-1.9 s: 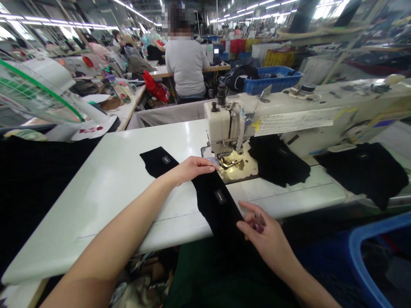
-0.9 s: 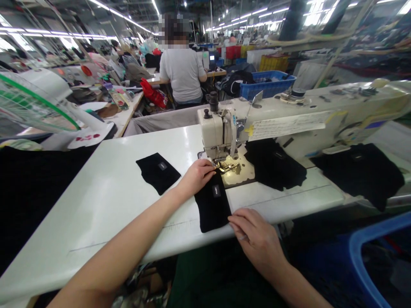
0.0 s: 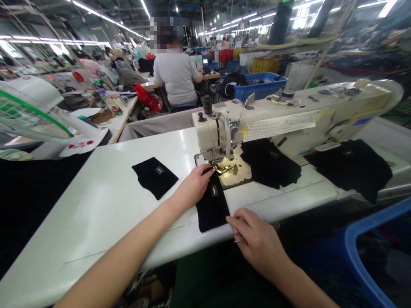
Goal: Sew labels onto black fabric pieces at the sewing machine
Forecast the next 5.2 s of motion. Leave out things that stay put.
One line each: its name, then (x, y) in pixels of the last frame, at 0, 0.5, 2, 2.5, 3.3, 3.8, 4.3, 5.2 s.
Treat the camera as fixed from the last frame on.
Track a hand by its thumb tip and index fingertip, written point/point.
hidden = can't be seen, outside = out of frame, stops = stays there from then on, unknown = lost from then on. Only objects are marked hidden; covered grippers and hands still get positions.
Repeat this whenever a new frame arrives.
black fabric piece with label: (155, 177) (155, 177) (155, 177) (155, 177) (155, 177) (143, 176) stops
black fabric piece with label: (212, 200) (208, 191) (199, 163) (195, 156) (192, 155) (178, 161) (168, 167) (168, 167)
black fabric piece with label: hidden hidden hidden hidden (318, 178) (282, 196) (246, 213) (211, 208)
small thread snips: (238, 240) (238, 238) hidden hidden (383, 195) (349, 235) (304, 288) (242, 220)
left hand: (211, 179)/(217, 175) (220, 232)/(229, 220) (213, 188)/(218, 183) (211, 178)/(215, 174) (210, 176)/(214, 171) (189, 183)/(195, 176) (208, 184)/(227, 194) (209, 172)/(212, 174)

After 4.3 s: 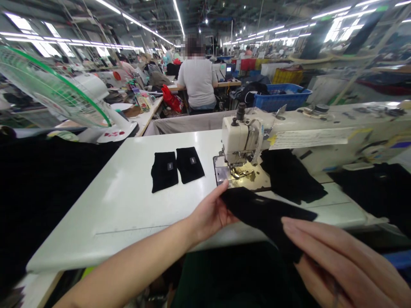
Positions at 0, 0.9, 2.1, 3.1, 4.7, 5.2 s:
black fabric piece with label: (270, 216) (227, 208) (227, 204) (227, 191) (217, 157) (214, 153)
black fabric piece with label: hidden hidden hidden hidden (376, 184) (368, 198)
small thread snips: (336, 293) (258, 225) hidden hidden hidden outside
left hand: (231, 183)/(247, 196) (227, 173)/(229, 176) (231, 174)/(232, 175) (239, 231)/(246, 225) (230, 181)/(233, 179) (229, 175)/(232, 175)
right hand: (293, 246)/(281, 232) (247, 220)/(242, 208) (249, 226)/(242, 228) (260, 235)/(240, 220) outside outside/(410, 189)

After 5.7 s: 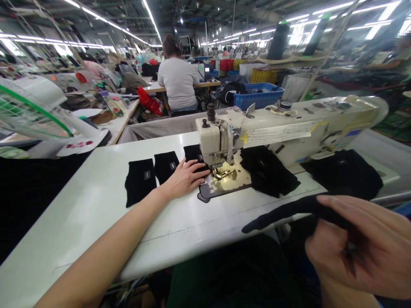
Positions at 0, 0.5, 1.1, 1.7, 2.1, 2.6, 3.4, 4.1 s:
black fabric piece with label: (140, 181) (94, 196) (89, 200) stops
black fabric piece with label: (166, 167) (126, 178) (125, 182) stops
black fabric piece with label: (195, 158) (158, 165) (156, 170) stops
black fabric piece with label: (299, 210) (247, 238) (214, 218) (212, 212) (211, 208) (211, 206) (209, 191) (210, 192)
small thread snips: hidden hidden (257, 230) (239, 235) (237, 234) (233, 232) (237, 243) hidden
left hand: (204, 179)/(210, 173) (172, 185)/(174, 179) (202, 185)/(202, 181) (213, 179)/(212, 178) (212, 178)/(213, 179) (212, 177)/(214, 176) (222, 218)/(224, 219) (223, 232)/(228, 221)
right hand: (317, 216)/(312, 204) (254, 211)/(238, 202) (237, 230)/(238, 236) (231, 234)/(227, 230) (238, 229)/(226, 227) (238, 230)/(228, 228) (241, 239)/(226, 225) (266, 183)/(260, 178)

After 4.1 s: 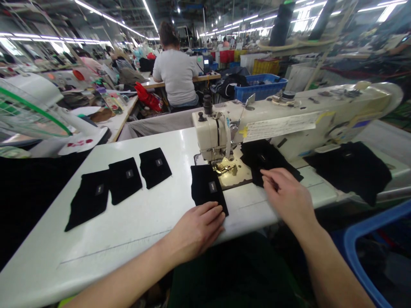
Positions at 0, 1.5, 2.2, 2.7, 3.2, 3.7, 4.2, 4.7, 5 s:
black fabric piece with label: (207, 188) (199, 164) (195, 155) (193, 154) (184, 156) (165, 164) stops
black fabric piece with label: (270, 163) hidden (306, 195) (280, 200) (252, 205) (222, 211) (206, 206) (216, 239) (212, 214)
small thread snips: hidden hidden (373, 206) (341, 228) (305, 253) (263, 281) (251, 212) (264, 216) (251, 226)
left hand: (223, 228)/(228, 217) (213, 189)/(218, 186) (211, 177)/(215, 175) (210, 176)/(214, 174) (194, 176)/(199, 170) (208, 184)/(221, 201) (199, 184)/(201, 182) (221, 236)/(229, 214) (213, 192)/(213, 187)

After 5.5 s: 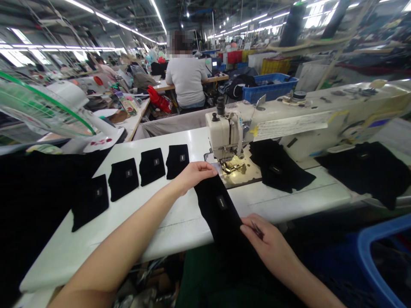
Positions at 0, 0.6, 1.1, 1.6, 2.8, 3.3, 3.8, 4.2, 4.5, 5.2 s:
black fabric piece with label: (218, 210) (220, 204) (220, 199) (220, 198) (218, 185) (215, 173) (211, 162) (207, 155) (204, 152) (202, 150)
black fabric piece with label: hidden hidden hidden hidden (281, 167) (281, 167) (276, 160) (274, 162) (286, 161) (279, 183)
small thread snips: (258, 230) (255, 235) hidden hidden hidden hidden hidden hidden hidden (336, 193)
left hand: (220, 174)/(217, 175) (221, 172)/(222, 174) (220, 171)/(223, 172) (220, 171)/(222, 171) (231, 224)/(238, 215) (229, 205)/(234, 199) (224, 189)/(229, 185) (221, 179)/(226, 176) (220, 174)/(224, 172) (217, 171)/(223, 169)
right hand: (241, 226)/(237, 230) (245, 225)/(234, 219) (245, 220)/(236, 218) (245, 219)/(236, 218) (248, 222)/(233, 212) (241, 203)/(231, 196) (262, 166)/(264, 164) (280, 155)/(278, 155) (316, 157)/(313, 154) (295, 181)/(295, 177)

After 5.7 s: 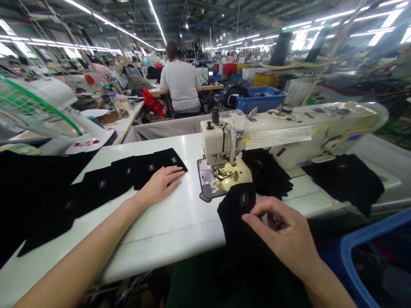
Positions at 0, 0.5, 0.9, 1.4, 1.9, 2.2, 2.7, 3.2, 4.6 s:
black fabric piece with label: (239, 214) (220, 227) (217, 211) (216, 214) (213, 212) (214, 213) (222, 218) (222, 221) (220, 213)
small thread snips: (277, 222) (267, 226) (260, 224) (258, 228) (257, 228) (258, 228) (236, 209) (234, 212) (256, 215)
left hand: (183, 181)/(187, 175) (203, 178)/(220, 196) (215, 185)/(212, 182) (209, 189)/(212, 179) (208, 183)/(207, 179) (209, 185)/(208, 181) (218, 195)/(219, 198) (220, 199)/(222, 201) (211, 184)/(209, 185)
right hand: (249, 213)/(254, 220) (247, 219)/(248, 222) (241, 218)/(241, 214) (241, 221)/(243, 218) (238, 225)/(239, 219) (242, 223)/(243, 220) (232, 208)/(226, 199) (227, 206)/(222, 196) (245, 215)/(246, 219)

